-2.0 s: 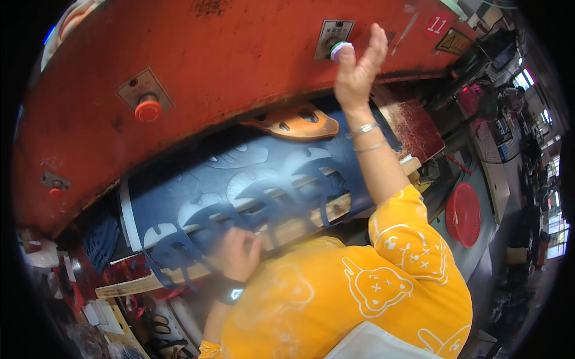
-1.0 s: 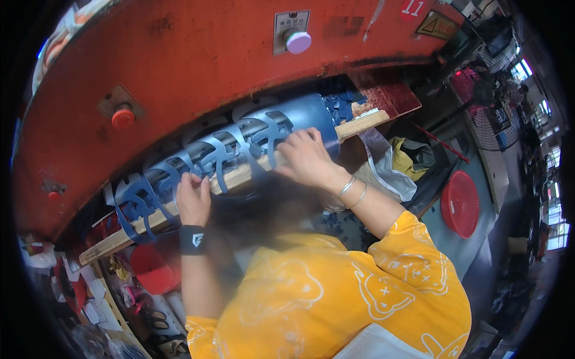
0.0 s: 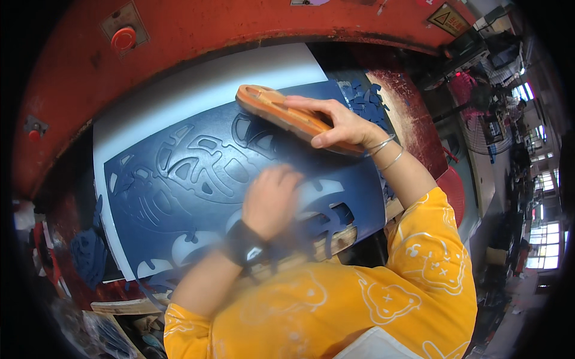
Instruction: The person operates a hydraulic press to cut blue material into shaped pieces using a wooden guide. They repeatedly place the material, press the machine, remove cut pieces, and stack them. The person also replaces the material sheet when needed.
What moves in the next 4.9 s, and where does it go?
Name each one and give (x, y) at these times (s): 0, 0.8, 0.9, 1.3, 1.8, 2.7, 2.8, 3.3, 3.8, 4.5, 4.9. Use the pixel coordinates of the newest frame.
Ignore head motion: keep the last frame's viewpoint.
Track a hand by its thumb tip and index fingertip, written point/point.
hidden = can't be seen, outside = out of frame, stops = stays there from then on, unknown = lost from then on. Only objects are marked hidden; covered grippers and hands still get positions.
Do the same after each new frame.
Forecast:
orange wooden cutting die: (296, 119) (388, 130) (394, 144) stops
blue sheet with cutouts: (238, 184) (238, 184) (238, 184) (248, 176) (261, 183) (252, 197) stops
blue cut-out pieces: (265, 139) (265, 139) (265, 139) (260, 138) (178, 119) (231, 104) (222, 105) (194, 102) (170, 67) (128, 54) (208, 100)
left hand: (295, 201)/(297, 174) (341, 186)/(331, 174) (350, 215)/(344, 209) (338, 178)/(326, 138) (138, 129)/(155, 109) (234, 113)/(255, 103) (209, 112)/(230, 99) (162, 108)/(184, 84) (74, 69)/(125, 17) unknown
right hand: (315, 146)/(286, 104) (378, 160)/(384, 133) (369, 167)/(371, 138) (366, 156)/(340, 152) (376, 140)/(381, 129) (285, 143)/(299, 145) (293, 128)/(302, 137) (284, 112)/(293, 115) (240, 131)/(218, 82) (242, 131)/(211, 89) (220, 211)/(208, 195)

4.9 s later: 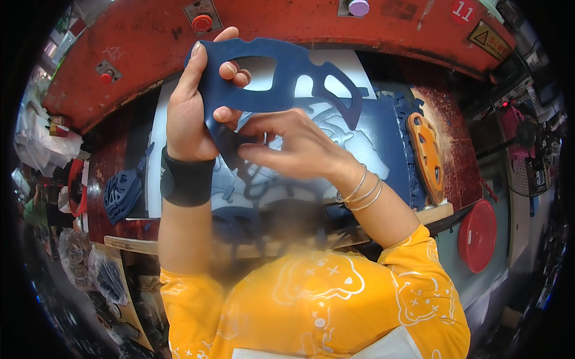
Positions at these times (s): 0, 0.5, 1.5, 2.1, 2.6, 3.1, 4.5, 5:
blue cut-out pieces: (265, 90) (249, 101) (214, 91) (234, 130) (252, 135) (255, 141) (151, 49) (144, 79)
left hand: (193, 47)/(233, 32) (196, 77)/(223, 63) (151, 75)/(177, 55) (251, 130)/(254, 110) (272, 165)/(279, 137) (280, 193)/(302, 168) (121, 38)/(141, 20) (84, 58)/(119, 44)
right hand: (247, 150)/(243, 139) (252, 137)/(249, 131) (249, 132)/(253, 124) (291, 175)/(284, 161) (289, 165)/(285, 152) (316, 164)/(315, 135) (242, 121)/(237, 92) (196, 156)/(187, 129)

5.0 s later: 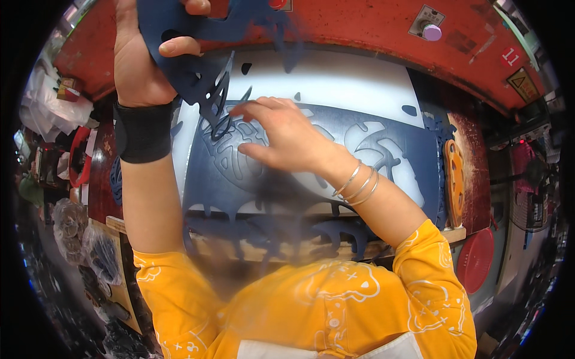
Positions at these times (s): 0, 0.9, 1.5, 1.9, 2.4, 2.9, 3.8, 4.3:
blue cut-out pieces: (202, 45) (219, 144) (183, 117) (187, 117) (195, 110) (196, 118) (188, 104) (204, 92)
left hand: outside (252, 195)/(251, 158) (152, 97)/(156, 82) (170, 103)/(172, 83) (184, 97)/(192, 80) (175, 102)/(177, 86) (170, 62)/(175, 61) (183, 58)/(187, 52)
right hand: (246, 149)/(238, 116) (255, 169)/(253, 177) (258, 143)/(270, 123) (208, 135)/(228, 99) (214, 130)/(226, 107) (235, 163)/(218, 147) (241, 169)/(241, 166) (238, 157)/(231, 146)

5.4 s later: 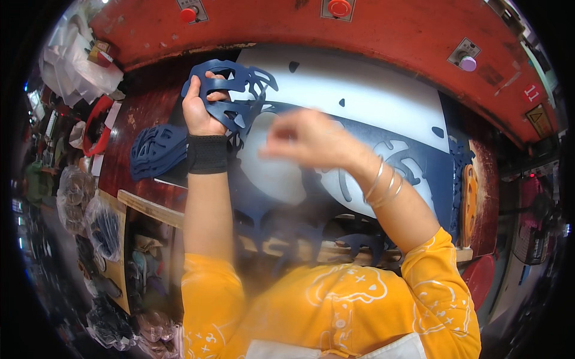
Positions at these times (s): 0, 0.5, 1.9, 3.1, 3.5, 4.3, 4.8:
blue cut-out pieces: (232, 94) (224, 102) (229, 146) (225, 145) (250, 175) (141, 97) (220, 62)
left hand: (196, 74)/(210, 71) (229, 90)/(222, 60) (242, 159)/(248, 140) (238, 155)/(237, 134) (254, 212)/(263, 187) (76, 57)/(106, 25) outside
right hand: (263, 153)/(273, 145) (253, 129)/(252, 119) (238, 120)/(248, 118) (241, 116)/(249, 119) (270, 93)/(278, 99) (257, 170)/(246, 140) (273, 127)/(265, 115)

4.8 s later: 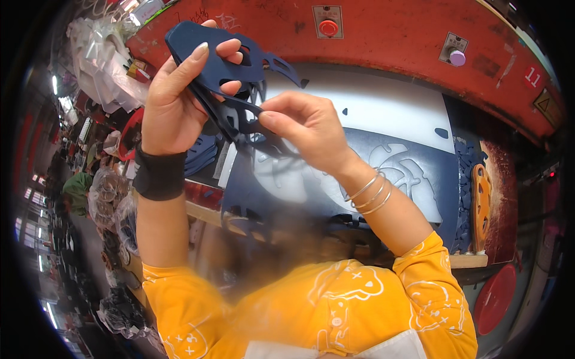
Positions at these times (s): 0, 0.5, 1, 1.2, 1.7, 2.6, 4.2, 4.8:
blue sheet with cutouts: (332, 197) (332, 197) (332, 197) (332, 197) (332, 197) (332, 197) (348, 211) outside
blue cut-out pieces: (225, 81) (234, 85) (221, 93) (221, 99) (199, 119) (161, 111) hidden hidden
left hand: (197, 46)/(214, 27) (188, 45)/(214, 21) (186, 61)/(203, 40) (187, 68)/(206, 50) (156, 81)/(175, 64) (123, 92)/(134, 78) (230, 143)/(233, 135) (555, 175)/(556, 170)
right hand: (263, 121)/(260, 115) (257, 159)/(262, 145) (250, 167)/(253, 159) (263, 149)/(259, 143) (260, 125)/(254, 147) (237, 187)/(236, 143) (448, 247)/(451, 238) unknown

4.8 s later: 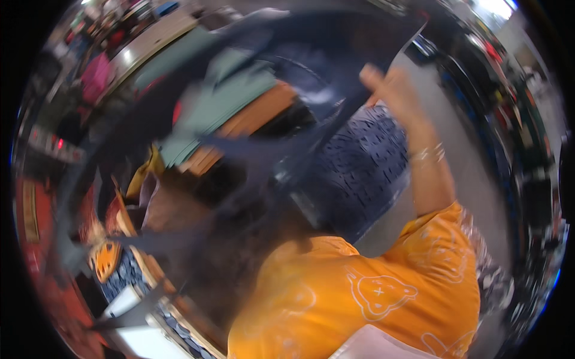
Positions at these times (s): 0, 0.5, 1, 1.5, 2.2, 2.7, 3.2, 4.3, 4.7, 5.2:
blue sheet with cutouts: (243, 144) (407, 76) hidden hidden hidden hidden hidden hidden hidden hidden
right hand: (364, 74)/(376, 91) (530, 157)/(526, 156) (355, 226)/(357, 220) (304, 108)/(305, 106) (306, 102)/(308, 101) (318, 93)/(321, 97) (319, 89)/(320, 94) (324, 87)/(325, 93) (326, 89)/(328, 97) (332, 93)/(333, 102)

